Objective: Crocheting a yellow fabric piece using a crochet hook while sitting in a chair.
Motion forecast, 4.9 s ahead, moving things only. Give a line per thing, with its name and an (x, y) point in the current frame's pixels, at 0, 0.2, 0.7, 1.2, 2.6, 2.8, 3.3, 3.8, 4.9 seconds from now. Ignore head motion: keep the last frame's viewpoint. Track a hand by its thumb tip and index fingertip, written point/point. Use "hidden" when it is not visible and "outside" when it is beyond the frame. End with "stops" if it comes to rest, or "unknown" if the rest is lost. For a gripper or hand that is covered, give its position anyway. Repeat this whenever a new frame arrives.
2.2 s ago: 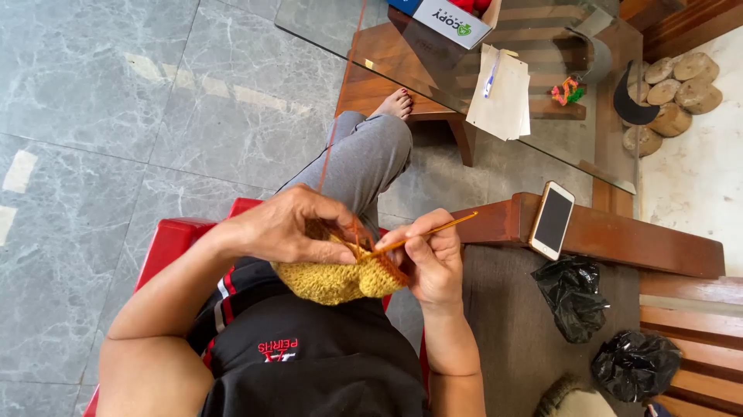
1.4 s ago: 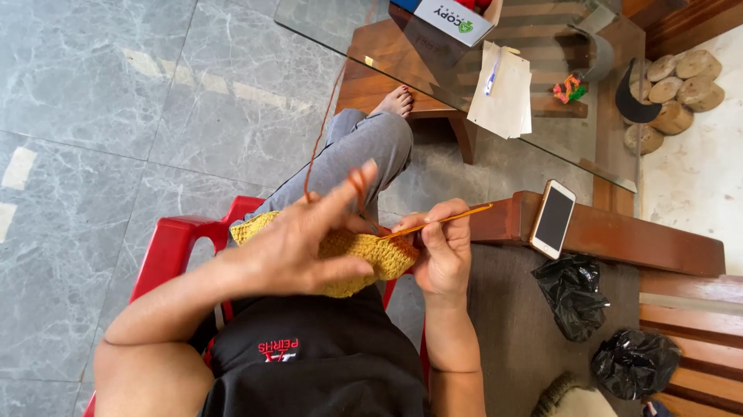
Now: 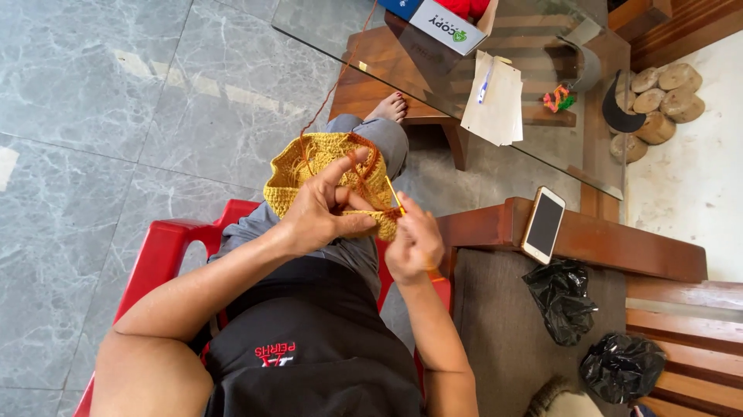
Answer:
yellow crocheted fabric piece: (327, 180) (335, 189) (334, 190) (341, 196) (338, 199) (346, 236) (343, 241) (340, 238) (340, 250)
gold crochet hook: (409, 222) (427, 213) (421, 219) (410, 226) (437, 252) (435, 236) (429, 223) (424, 258) (434, 246)
rust-orange yarn strand: (311, 123) (312, 125) (314, 124) (314, 122) (304, 138) (312, 137) (322, 149) stops
left hand: (377, 228)/(370, 152) (372, 209)/(354, 133) (347, 176)/(352, 209) (334, 157)/(350, 166) (378, 246)/(347, 216) (358, 225)/(338, 214) (367, 247)/(338, 210) (368, 230)/(330, 207) (359, 235)/(329, 207)
right hand: (401, 218)/(398, 217) (418, 208)/(419, 208) (416, 215)/(417, 215) (388, 218)/(390, 217) (430, 243)/(431, 248) (423, 234)/(427, 232) (424, 224)/(422, 221) (401, 243)/(410, 245) (426, 244)/(429, 245)

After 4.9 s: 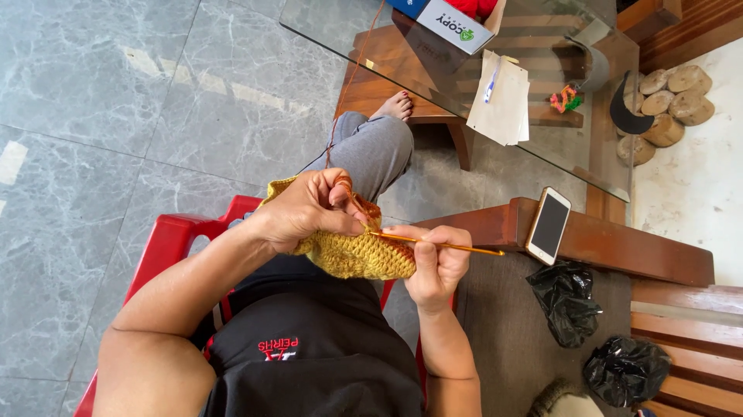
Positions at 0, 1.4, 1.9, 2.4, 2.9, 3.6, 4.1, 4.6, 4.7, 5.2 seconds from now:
yellow crocheted fabric piece: (346, 246) (341, 243) (341, 239) (345, 246) (343, 251) (341, 256) (345, 262) stops
gold crochet hook: (439, 243) (422, 248) (404, 259) (436, 230) (427, 257) (433, 264) (439, 246) (427, 253) (425, 255) (396, 250)
left hand: (365, 232)/(336, 203) (375, 224)/(333, 208) (369, 204)/(329, 206) (369, 205)/(331, 202) (366, 236)/(330, 209) (365, 244)/(338, 209) (369, 229)/(365, 220) (376, 239)/(380, 158) (381, 238)/(370, 160) (384, 249)/(368, 156)
right hand: (431, 242)/(433, 242) (412, 240)/(414, 239) (393, 240)/(393, 238) (429, 228)/(428, 227) (408, 242)/(411, 255) (426, 259)/(428, 261) (431, 245)/(435, 247) (420, 246)/(421, 247) (413, 249)/(416, 247) (383, 251)/(382, 250)

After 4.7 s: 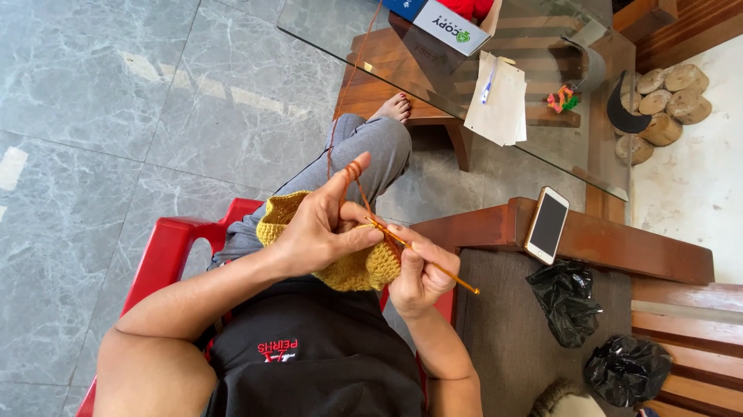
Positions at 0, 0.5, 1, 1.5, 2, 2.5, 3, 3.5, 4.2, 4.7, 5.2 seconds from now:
gold crochet hook: (424, 255) (394, 249) (391, 244) (437, 245) (407, 254) (433, 269) (432, 263) (417, 236) (410, 241) (434, 252) (433, 238)
left hand: (380, 238)/(368, 160) (382, 249)/(366, 157) (377, 242)/(366, 159) (371, 231)/(377, 173) (380, 247)/(389, 181) (359, 239)/(377, 199) (362, 250)/(388, 197) (386, 256)/(395, 192) (380, 238)/(389, 188) (379, 239)/(387, 200) (359, 210)/(343, 222)
right hand: (411, 248)/(415, 247) (382, 250)/(380, 250) (384, 243)/(382, 245) (433, 242)/(431, 248) (400, 251)/(399, 251) (431, 270)/(428, 267) (430, 261)/(429, 257) (411, 233)/(412, 231) (396, 232)/(396, 229) (431, 246)/(433, 247) (435, 236)/(435, 235)

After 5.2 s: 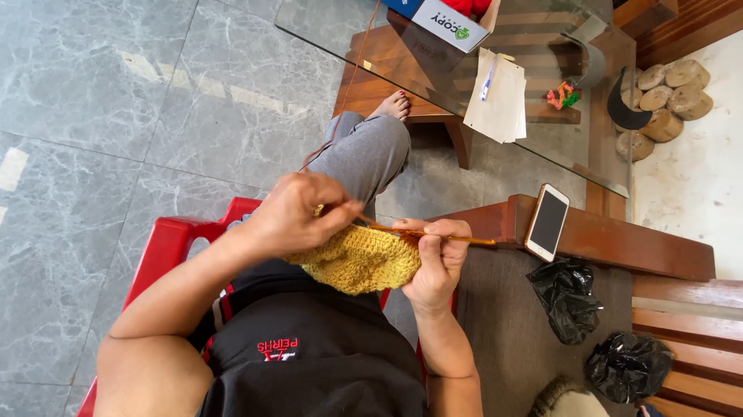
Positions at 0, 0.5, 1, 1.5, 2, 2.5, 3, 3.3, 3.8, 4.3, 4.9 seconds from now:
yellow crocheted fabric piece: (351, 255) (353, 263) (346, 265) (342, 261) (346, 260) (343, 261) (343, 259) (342, 261) (337, 258) (336, 263) (334, 268)
gold crochet hook: (432, 235) (434, 241) (437, 232) (392, 261) (445, 257) (391, 255) (448, 251) (397, 248) (413, 255) (434, 272) (431, 282)
rust-orange yarn strand: (322, 148) (352, 150) (347, 146) (340, 139) (337, 142) (340, 145) (339, 146) (347, 147) (353, 150) stops
left hand: (358, 208)/(342, 220) (347, 238)/(380, 176) (372, 249)/(383, 157) (377, 240)/(372, 156) (372, 238)/(381, 177) (380, 247)/(373, 161) (374, 236)/(385, 183) (390, 242)/(382, 166) (371, 236)/(384, 183) (360, 246)/(387, 197) (358, 244)/(381, 196)
right hand: (434, 234)/(434, 232) (437, 240)/(437, 238) (443, 233)/(438, 232) (385, 252)/(384, 256) (434, 248)/(442, 257) (384, 247)/(384, 253) (447, 251)/(445, 250) (387, 237)/(390, 241) (405, 252)/(404, 250) (431, 270)/(429, 267) (422, 281)/(415, 277)

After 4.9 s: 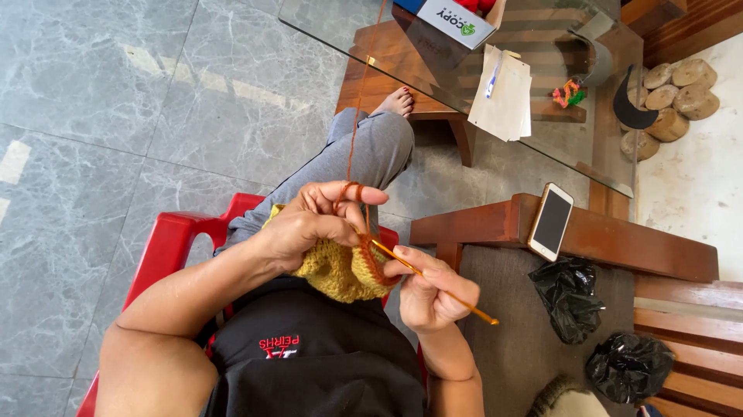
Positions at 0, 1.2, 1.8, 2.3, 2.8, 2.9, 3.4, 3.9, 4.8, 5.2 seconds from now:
gold crochet hook: (434, 281) (423, 264) (439, 266) (392, 253) (430, 252) (409, 250) (394, 260) (392, 256) (405, 264) (393, 248)
left hand: (361, 242)/(384, 194) (383, 257)/(398, 197) (371, 245)/(385, 214) (380, 230)/(387, 189) (380, 256)/(386, 215) (381, 257)/(395, 189) (383, 249)/(384, 179) (382, 250)/(384, 178) (391, 242)/(392, 183) (384, 234)/(380, 165)
right hand: (425, 281)/(418, 276) (413, 256)/(413, 256) (417, 248)/(415, 257) (384, 249)/(382, 250) (421, 250)/(425, 250) (403, 246)/(409, 246) (385, 255)/(387, 257) (389, 257)/(385, 255) (391, 252)/(400, 252) (387, 244)/(386, 245)

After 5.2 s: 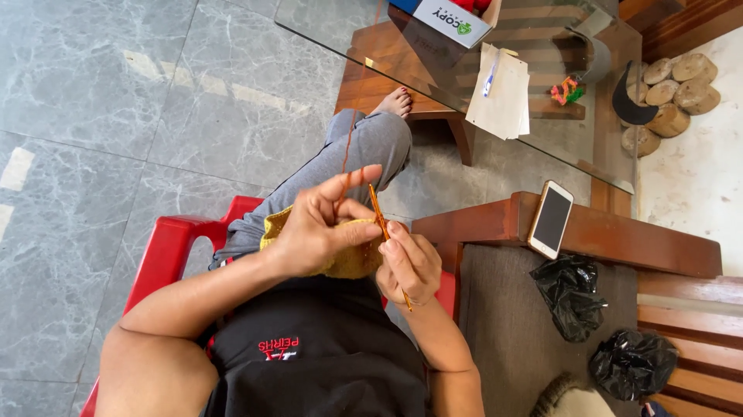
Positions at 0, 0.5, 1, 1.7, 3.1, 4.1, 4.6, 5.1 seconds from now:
yellow crocheted fabric piece: (342, 255) (341, 255) (331, 258) (333, 264) (340, 268) (339, 269) (344, 270) (335, 226)
gold crochet hook: (391, 248) (392, 246) (422, 269) (424, 284) (436, 244) (439, 243) (421, 231) (406, 148)
rust-orange yarn strand: (347, 146) (349, 148) (339, 144) (348, 152) (339, 155) (349, 153) (333, 160) (326, 103)
left hand: (382, 234)/(377, 166) (379, 230)/(377, 179) (359, 232)/(371, 194) (362, 247)/(378, 204) (372, 242)/(376, 212) (363, 249)/(383, 207) (386, 243)/(394, 212) (344, 159)/(349, 158)
right hand: (385, 245)/(384, 245) (388, 245)/(385, 244) (422, 270)/(415, 266) (421, 285)/(418, 278) (439, 245)/(438, 245) (437, 246)/(438, 243) (419, 230)/(420, 231) (365, 224)/(373, 209)

